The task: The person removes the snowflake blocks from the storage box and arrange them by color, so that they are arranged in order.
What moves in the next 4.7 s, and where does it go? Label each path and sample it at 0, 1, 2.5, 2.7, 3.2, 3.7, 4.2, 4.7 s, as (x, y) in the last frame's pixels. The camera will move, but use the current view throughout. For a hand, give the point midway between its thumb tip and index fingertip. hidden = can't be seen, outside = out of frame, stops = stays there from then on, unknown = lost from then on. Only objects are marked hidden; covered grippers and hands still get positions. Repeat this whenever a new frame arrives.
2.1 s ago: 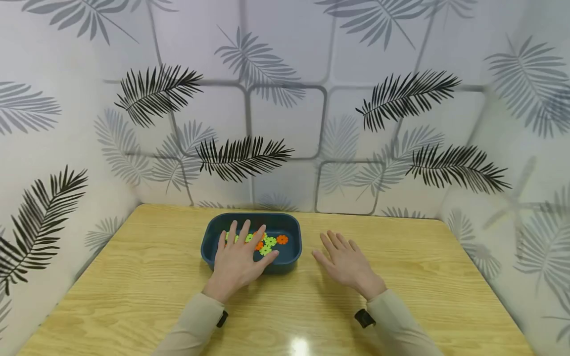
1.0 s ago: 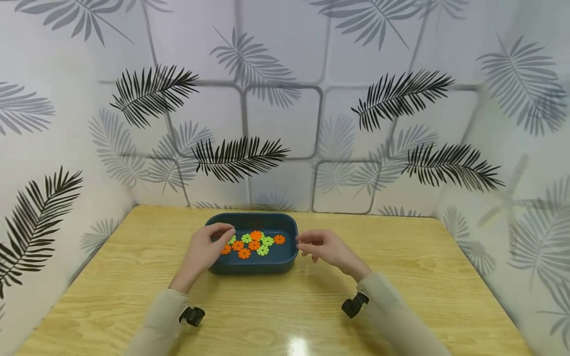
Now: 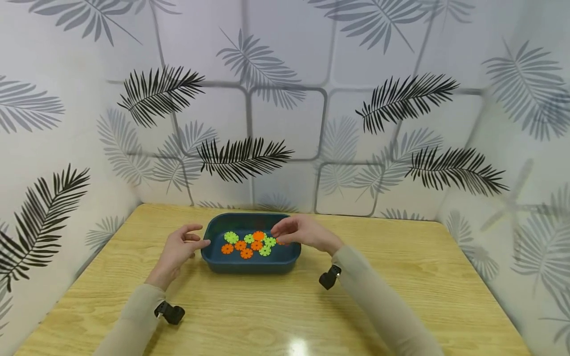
lime green snowflake block: (270, 242) hidden hidden hidden (260, 241) (264, 240) (270, 236) (281, 230)
right hand: (277, 233) (268, 242) (261, 245) (259, 240) (262, 232) (267, 234) (272, 231) (283, 226)

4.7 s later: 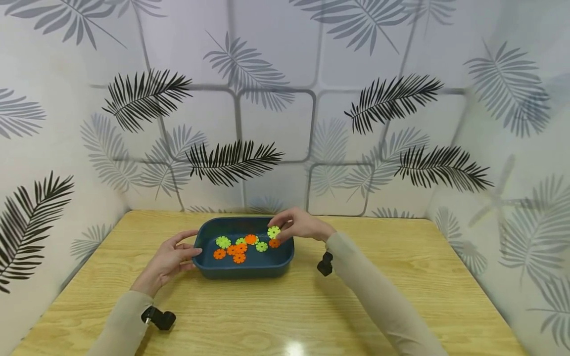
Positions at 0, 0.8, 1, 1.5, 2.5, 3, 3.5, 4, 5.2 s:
lime green snowflake block: (273, 232) (291, 226) (297, 227) (306, 235) stops
right hand: (275, 228) (292, 224) (297, 223) (306, 232) (305, 235) (305, 234) (305, 232) (302, 225) (280, 221)

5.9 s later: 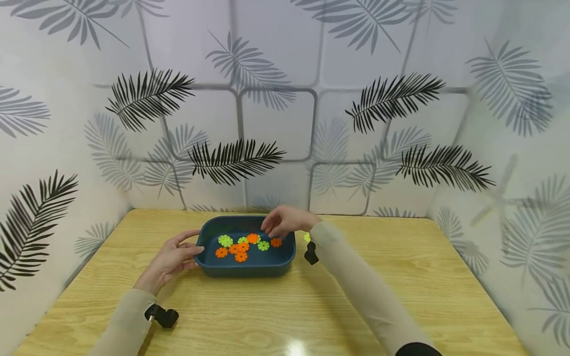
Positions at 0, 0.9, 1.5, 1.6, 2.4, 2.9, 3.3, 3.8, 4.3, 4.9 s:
lime green snowflake block: (264, 245) (264, 245) (259, 249) (258, 250) (256, 251) (256, 246) (261, 241) (272, 234) (286, 231) (302, 233)
right hand: (269, 228) (265, 240) (260, 246) (260, 246) (257, 246) (257, 243) (262, 238) (273, 232) (286, 229) (301, 229)

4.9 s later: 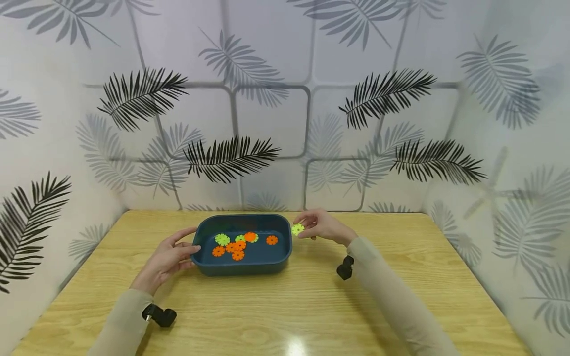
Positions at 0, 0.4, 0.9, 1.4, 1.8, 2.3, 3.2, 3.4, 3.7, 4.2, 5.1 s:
lime green snowflake block: (297, 229) (307, 231) (315, 231) (321, 233) stops
right hand: (297, 226) (305, 227) (312, 227) (318, 230) (319, 229) (318, 230) (317, 222) (312, 219) (303, 221) (285, 222) (261, 232)

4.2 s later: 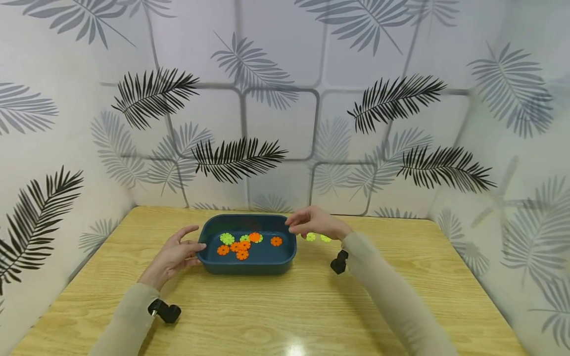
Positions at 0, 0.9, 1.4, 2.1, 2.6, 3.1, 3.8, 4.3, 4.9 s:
right hand: (291, 223) (266, 232) (264, 234) (262, 236) (261, 240) (260, 243) (259, 242) (257, 235) (263, 228)

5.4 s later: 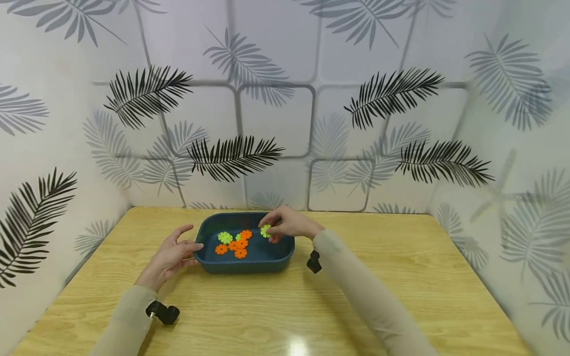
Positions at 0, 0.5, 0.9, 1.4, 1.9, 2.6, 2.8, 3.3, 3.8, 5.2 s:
lime green snowflake block: (265, 230) (271, 231) (277, 228) (291, 224) (304, 227) (320, 234) (325, 235) (338, 234) stops
right hand: (266, 226) (271, 228) (277, 225) (290, 222) (302, 224) (318, 231) (322, 232) (334, 231) stops

